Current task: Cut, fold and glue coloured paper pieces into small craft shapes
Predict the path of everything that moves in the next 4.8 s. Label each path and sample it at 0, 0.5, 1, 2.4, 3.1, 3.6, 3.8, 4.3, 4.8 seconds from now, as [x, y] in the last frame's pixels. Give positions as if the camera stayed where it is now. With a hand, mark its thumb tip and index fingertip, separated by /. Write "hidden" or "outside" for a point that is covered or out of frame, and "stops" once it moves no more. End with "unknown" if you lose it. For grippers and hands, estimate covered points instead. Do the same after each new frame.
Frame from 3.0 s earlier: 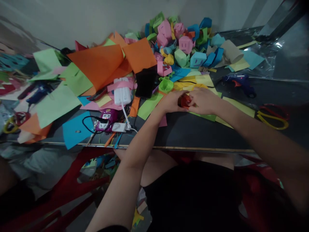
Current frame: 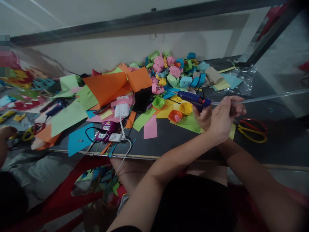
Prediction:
dark blue hot glue gun: hidden hidden [206, 93] [205, 95] [201, 96] [197, 98] stops
long clear glue stick: hidden [262, 121] [249, 100] [231, 81] stops

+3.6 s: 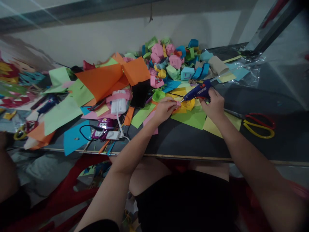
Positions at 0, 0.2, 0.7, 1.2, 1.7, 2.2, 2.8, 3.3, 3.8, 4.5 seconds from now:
dark blue hot glue gun: [199, 91] [199, 91] [199, 90] [199, 91] [199, 91] [212, 84] [230, 96] [228, 94] stops
long clear glue stick: [237, 69] [237, 69] [238, 69] [237, 69] [237, 70] [251, 65] [251, 80] stops
orange paper cup with pink insert: [176, 107] [176, 107] [175, 107] [176, 107] [175, 106] [175, 106] [173, 105] [172, 105] [183, 108] [188, 102]
yellow folded paper cup: [189, 104] [189, 104] [189, 104] [189, 104] [189, 104] [189, 104] [189, 104] [195, 100] [201, 110] [210, 110]
left hand: [177, 105]/[178, 107] [176, 105]/[178, 107] [176, 105]/[178, 107] [176, 105]/[178, 107] [176, 104]/[177, 107] [175, 104]/[176, 106] [173, 101]/[175, 103] [172, 99]/[174, 101] [184, 107]/[185, 108] [200, 110]/[201, 110]
right hand: [200, 98]/[202, 89] [201, 98]/[202, 88] [201, 98]/[201, 89] [201, 98]/[201, 89] [200, 98]/[202, 89] [209, 92]/[215, 83] [199, 99]/[199, 95] [204, 94]/[194, 101] [205, 89]/[198, 103] [202, 95]/[205, 100]

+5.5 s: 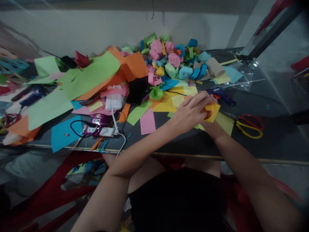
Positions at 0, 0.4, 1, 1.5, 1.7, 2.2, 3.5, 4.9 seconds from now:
orange paper cup with pink insert: [207, 113] [203, 113] hidden hidden hidden hidden [182, 113] [178, 95]
yellow folded paper cup: [212, 112] [210, 110] [178, 99] [180, 99] [178, 99] [184, 105] [181, 104] [185, 101]
left hand: [203, 112]/[203, 115] [206, 108]/[202, 111] [175, 100]/[174, 100] [177, 101]/[175, 100] [177, 101]/[178, 98] [184, 110]/[183, 106] [181, 116]/[177, 100] [177, 97]/[175, 83]

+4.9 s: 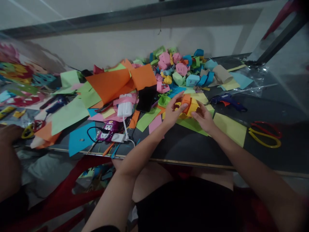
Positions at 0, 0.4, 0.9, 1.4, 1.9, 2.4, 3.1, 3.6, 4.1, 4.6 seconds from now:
orange paper cup with pink insert: [186, 102] [186, 104] [185, 105] [185, 107] [183, 108] [185, 110] [187, 109] [188, 111] stops
left hand: [185, 104]/[183, 91] [187, 108]/[187, 97] [187, 108]/[187, 99] [185, 107]/[186, 100] [185, 106]/[183, 101] [187, 108]/[184, 104] [191, 114]/[187, 103] [192, 118]/[189, 104] [191, 116]/[190, 101] [191, 120]/[191, 104]
right hand: [191, 113]/[191, 100] [190, 115]/[190, 101] [190, 115]/[196, 94] [192, 113]/[193, 96] [192, 110]/[188, 100] [193, 109]/[187, 102] [200, 111]/[190, 99] [202, 114]/[191, 100] stops

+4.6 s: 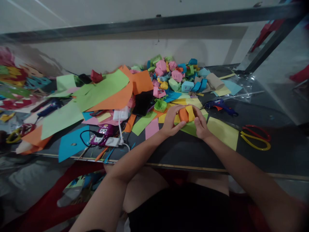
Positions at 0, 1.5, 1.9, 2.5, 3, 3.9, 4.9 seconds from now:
orange paper cup with pink insert: [183, 115] [192, 115] [190, 115] [186, 112] [184, 113] hidden hidden
yellow folded paper cup: [190, 113] [192, 121] [191, 120] [187, 116] [189, 115] [186, 117] [183, 116]
left hand: [185, 123]/[185, 108] [191, 127]/[193, 108] [191, 126]/[194, 110] [188, 124]/[183, 110] [183, 114]/[186, 107] [180, 112]/[184, 107] [183, 112]/[179, 106]
right hand: [196, 118]/[187, 103] [197, 105]/[184, 113] [194, 105]/[184, 115] [186, 122]/[185, 109] [196, 110]/[190, 106] [191, 112]/[188, 107] [184, 117]/[182, 114]

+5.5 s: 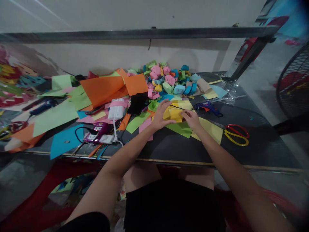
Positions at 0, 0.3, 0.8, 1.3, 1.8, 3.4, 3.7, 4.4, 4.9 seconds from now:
yellow folded paper cup: [176, 115] [175, 117] [174, 117] [175, 121] stops
green folded paper cup: [154, 106] [154, 106] [154, 106] [154, 106] [154, 106] [154, 106] [155, 107] [159, 113] hidden
purple pen: hidden hidden hidden hidden hidden hidden hidden [153, 103] [168, 99]
left hand: [176, 123]/[173, 105] [178, 124]/[178, 110] [177, 123]/[176, 109] [177, 129]/[178, 114] [186, 110]/[187, 101] [152, 109]/[150, 103] [153, 110]/[149, 106] [151, 106]/[149, 103] [167, 98]/[173, 105]
right hand: [179, 112]/[179, 113] [176, 114]/[178, 113] [183, 113]/[180, 113] [181, 115]/[179, 111] [191, 112]/[187, 108] [188, 113]/[186, 111] [189, 113]/[187, 111] [189, 115]/[185, 113] [180, 123]/[181, 120]

